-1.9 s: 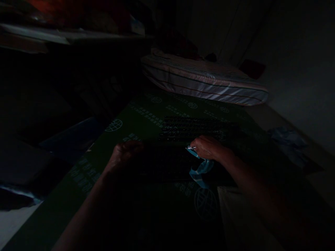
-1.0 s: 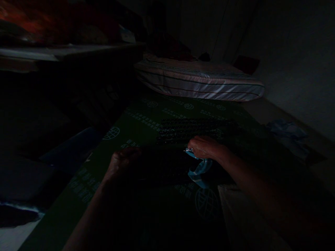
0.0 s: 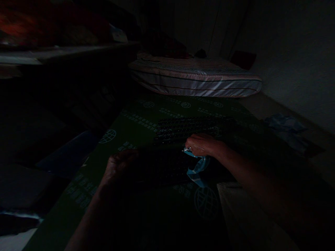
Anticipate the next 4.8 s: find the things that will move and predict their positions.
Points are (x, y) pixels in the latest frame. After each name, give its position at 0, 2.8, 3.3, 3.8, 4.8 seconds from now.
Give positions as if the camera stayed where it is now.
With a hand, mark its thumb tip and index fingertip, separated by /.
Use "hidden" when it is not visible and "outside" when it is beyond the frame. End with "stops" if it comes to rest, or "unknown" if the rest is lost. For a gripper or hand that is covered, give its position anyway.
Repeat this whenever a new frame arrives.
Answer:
right hand: (195, 151)/(193, 154) (192, 149)/(190, 150) (193, 150)/(191, 151) (198, 152)/(195, 154) (199, 152)/(200, 156)

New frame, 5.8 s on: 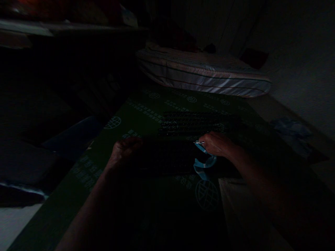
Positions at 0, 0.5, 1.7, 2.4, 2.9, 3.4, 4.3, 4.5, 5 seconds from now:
blue cloth with thin metal tool: (205, 162) (205, 162) (206, 162) (208, 162) (209, 161) (210, 161) stops
right hand: (205, 146)/(204, 150) (206, 146)/(205, 151) (207, 145)/(207, 150) (209, 145)/(209, 150) (209, 145)/(209, 149) (211, 146)/(211, 151) (212, 145)/(212, 149) stops

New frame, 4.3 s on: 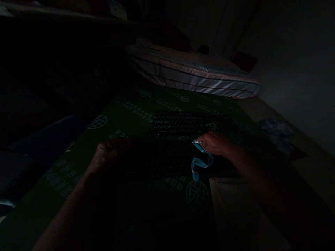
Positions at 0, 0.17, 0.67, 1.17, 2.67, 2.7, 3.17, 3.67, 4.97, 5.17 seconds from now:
blue cloth with thin metal tool: (202, 162) (202, 162) (204, 162) (205, 162) (208, 161) (208, 161) (210, 163) (209, 162) (211, 163) (213, 164)
right hand: (203, 146)/(203, 150) (203, 146)/(204, 150) (205, 146)/(206, 151) (206, 147)/(206, 151) (209, 145)/(209, 150) (209, 145)/(210, 149) (211, 145)/(211, 150) (209, 145)/(210, 150) (213, 144)/(213, 149) (215, 144)/(216, 149)

